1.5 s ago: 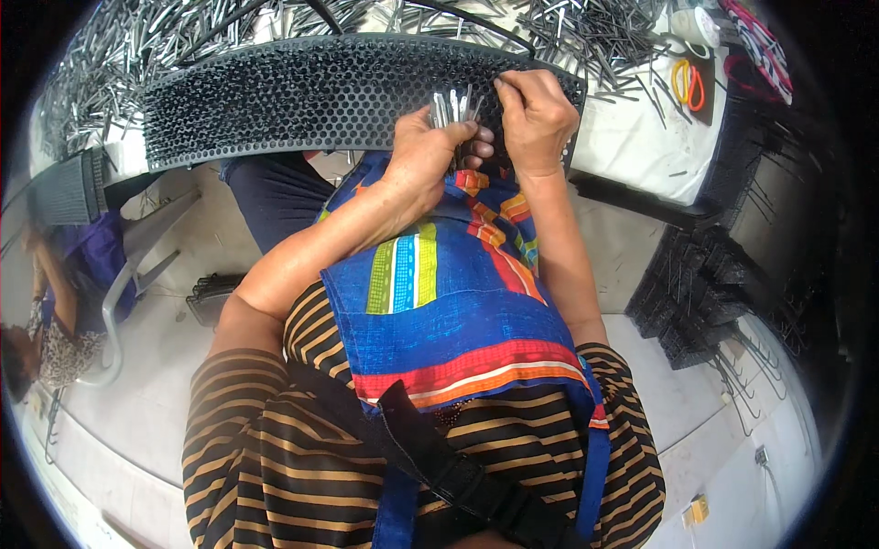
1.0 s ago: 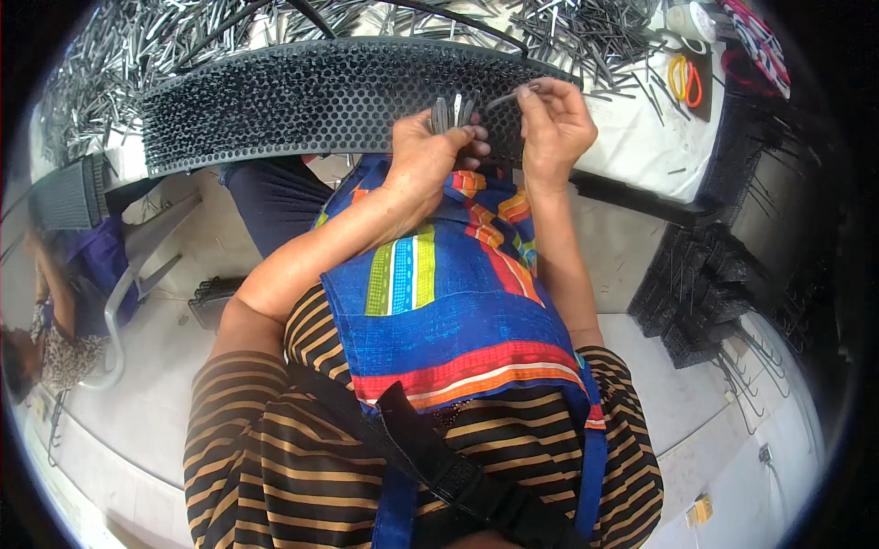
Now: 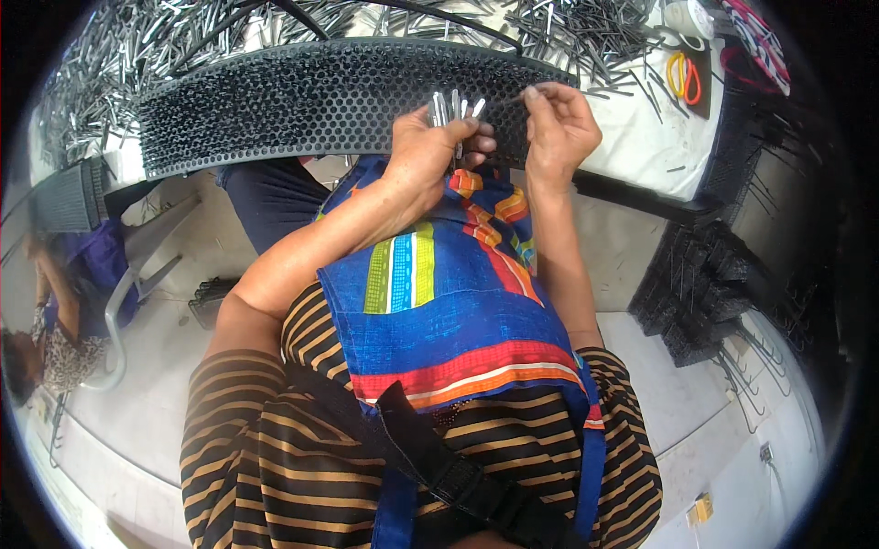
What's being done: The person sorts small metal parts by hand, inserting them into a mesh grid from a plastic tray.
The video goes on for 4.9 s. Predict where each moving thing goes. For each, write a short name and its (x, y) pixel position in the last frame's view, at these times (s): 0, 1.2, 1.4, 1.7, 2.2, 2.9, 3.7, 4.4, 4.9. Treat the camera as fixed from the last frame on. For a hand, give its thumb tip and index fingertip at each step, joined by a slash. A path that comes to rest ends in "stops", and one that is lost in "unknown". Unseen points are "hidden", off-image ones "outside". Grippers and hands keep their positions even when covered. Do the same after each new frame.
small bundle of metal strips: (455, 115) (466, 113) (469, 116) (466, 117) (477, 119) (477, 124) (464, 164) (422, 120) (425, 124)
left hand: (474, 126)/(476, 117) (485, 126)/(488, 115) (491, 129)/(494, 118) (486, 129)/(490, 120) (499, 129)/(509, 129) (498, 132)/(506, 134) (474, 186)/(487, 181) (442, 132)/(450, 122) (448, 134)/(453, 123)
right hand: (524, 90)/(530, 88) (513, 100)/(518, 89) (508, 113)/(511, 106) (538, 91)/(543, 89) (510, 114)/(515, 110) (529, 98)/(533, 94) (533, 109)/(540, 102) (480, 79)/(484, 78) (462, 114)/(463, 104)

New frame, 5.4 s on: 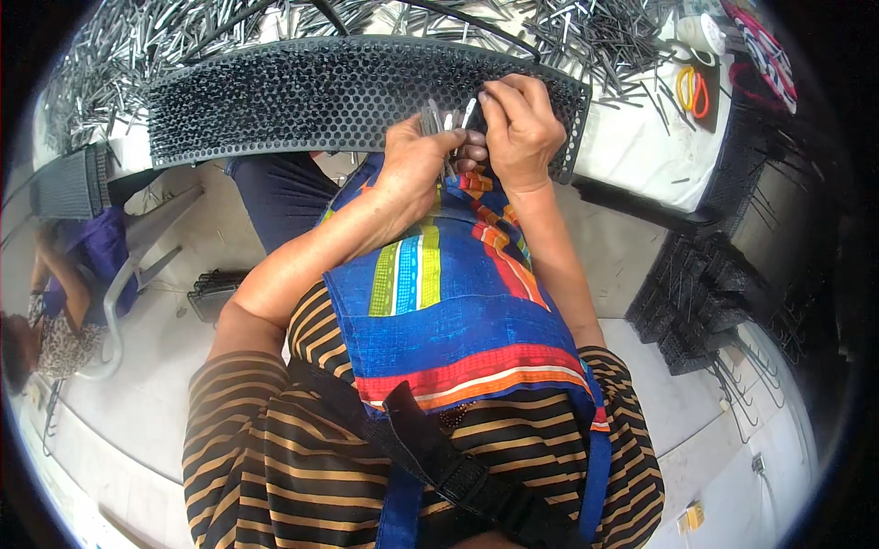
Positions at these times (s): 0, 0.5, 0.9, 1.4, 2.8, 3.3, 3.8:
small bundle of metal strips: (444, 122) (449, 121) (452, 120) (461, 125) (467, 123) (471, 121) (477, 121)
left hand: (462, 132)/(467, 123) (472, 132)/(474, 120) (478, 131)/(481, 123) (487, 135)/(488, 132) (489, 133)/(491, 125) (490, 135)/(492, 125) (497, 134)/(500, 125)
right hand: (491, 98)/(495, 89) (522, 92)/(527, 89) (500, 112)/(502, 105) (521, 108)/(525, 107) (535, 95)/(543, 94) (532, 93)/(540, 89) (514, 118)/(521, 107)

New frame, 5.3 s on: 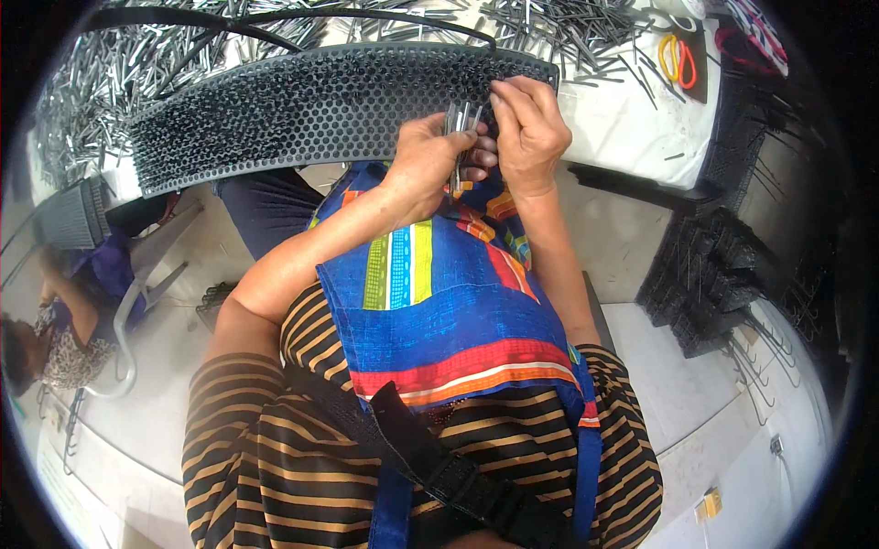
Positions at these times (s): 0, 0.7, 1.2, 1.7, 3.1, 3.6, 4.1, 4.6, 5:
small bundle of metal strips: (461, 124) (456, 159) (465, 123) (473, 125) (491, 126) (497, 128) (500, 129) (507, 127) (507, 125)
left hand: (470, 135)/(483, 130) (464, 181)/(478, 175) (474, 136)/(484, 131) (482, 139)/(492, 134) (500, 136)/(505, 127) (509, 137)/(514, 129) stops
right hand: (502, 100)/(502, 89) (499, 102)/(503, 91) (533, 93)/(538, 92) (507, 99)/(511, 92) (556, 92)/(563, 92) (557, 92)/(563, 92) (537, 111)/(540, 106) (559, 93)/(564, 91) (550, 101)/(552, 93)

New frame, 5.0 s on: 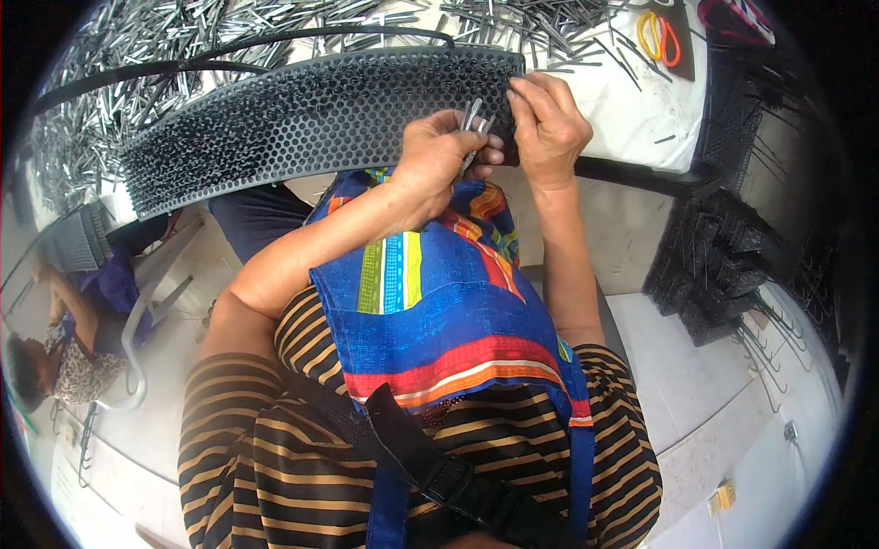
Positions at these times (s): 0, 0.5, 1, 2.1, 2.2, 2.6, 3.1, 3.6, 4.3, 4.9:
small bundle of metal strips: (475, 121) (475, 129) (474, 127) (476, 123) (474, 123) (464, 130) (471, 125) (474, 128) (480, 154) (496, 137)
left hand: (483, 136)/(484, 129) (485, 134)/(485, 128) (483, 134)/(484, 129) (481, 139)/(485, 130) (481, 138)/(484, 130) (469, 131)/(482, 126) (474, 130)/(489, 131) (475, 131)/(494, 138) (495, 161)/(501, 131) (498, 147)/(504, 118)
right hand: (518, 91)/(519, 82) (519, 88)/(519, 79) (515, 87)/(516, 81) (521, 89)/(523, 79) (516, 94)/(518, 85) (519, 89)/(525, 87) (493, 104)/(495, 95) (516, 89)/(521, 84) (546, 92)/(552, 91) (516, 128)/(520, 114)

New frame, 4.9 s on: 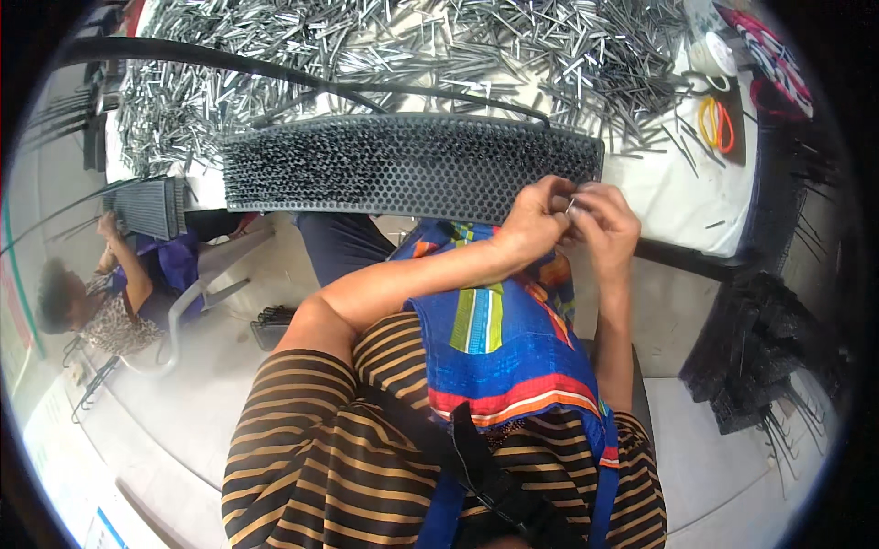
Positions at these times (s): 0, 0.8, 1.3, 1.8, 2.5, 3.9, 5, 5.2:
left hand: (568, 217)/(575, 191) (547, 199)/(550, 178) (542, 196)/(546, 176) (538, 181)/(543, 164) (572, 24)/(547, 6) outside outside outside
right hand: (585, 201)/(589, 189) (614, 178)/(618, 181) (588, 178)/(588, 172) (579, 171)/(586, 157) (629, 61)/(658, 58) (561, 74)/(571, 58) (585, 48)/(591, 40) (617, 28)/(593, 23)

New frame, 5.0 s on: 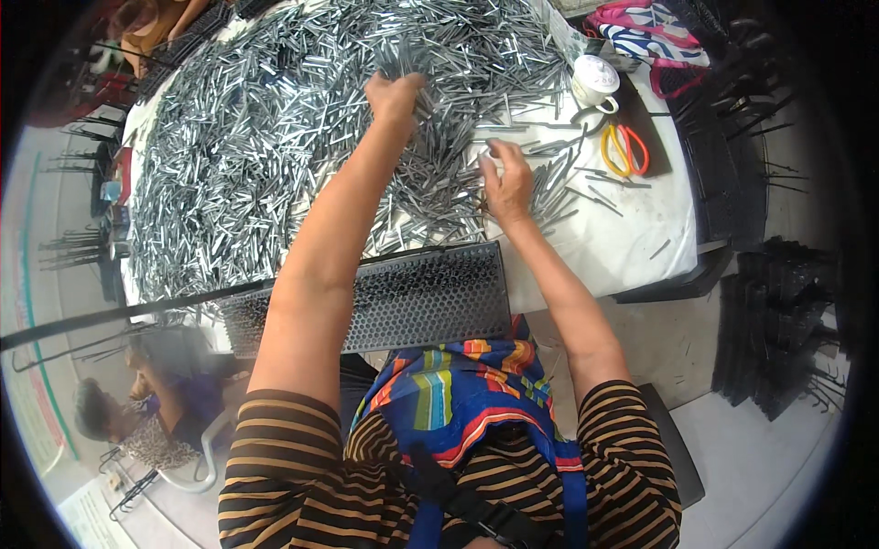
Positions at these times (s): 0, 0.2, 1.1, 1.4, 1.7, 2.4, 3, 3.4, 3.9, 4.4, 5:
large handful of metal strips: (401, 69) (424, 91) (442, 131) (433, 128) (460, 130) (454, 174) (469, 236) (423, 393) (401, 369) (398, 385) (410, 385)
left hand: (422, 82)/(405, 74) (443, 89)/(424, 80) (468, 123)/(443, 114) (465, 125)/(441, 117) (490, 143)/(451, 127) (459, 150)/(451, 145) (491, 261)/(495, 245) (441, 417)/(453, 397) (414, 358)/(423, 353) (387, 391)/(422, 376) (403, 398)/(432, 384)
right hand: (479, 158)/(483, 146) (497, 123)/(479, 128) (504, 118)/(462, 119) (488, 127)/(458, 130) (491, 141)/(460, 140) (501, 146)/(467, 150) (492, 183)/(470, 164) (410, 406)/(405, 367) (417, 372)/(417, 361) (406, 355)/(406, 334) (424, 349)/(418, 343)

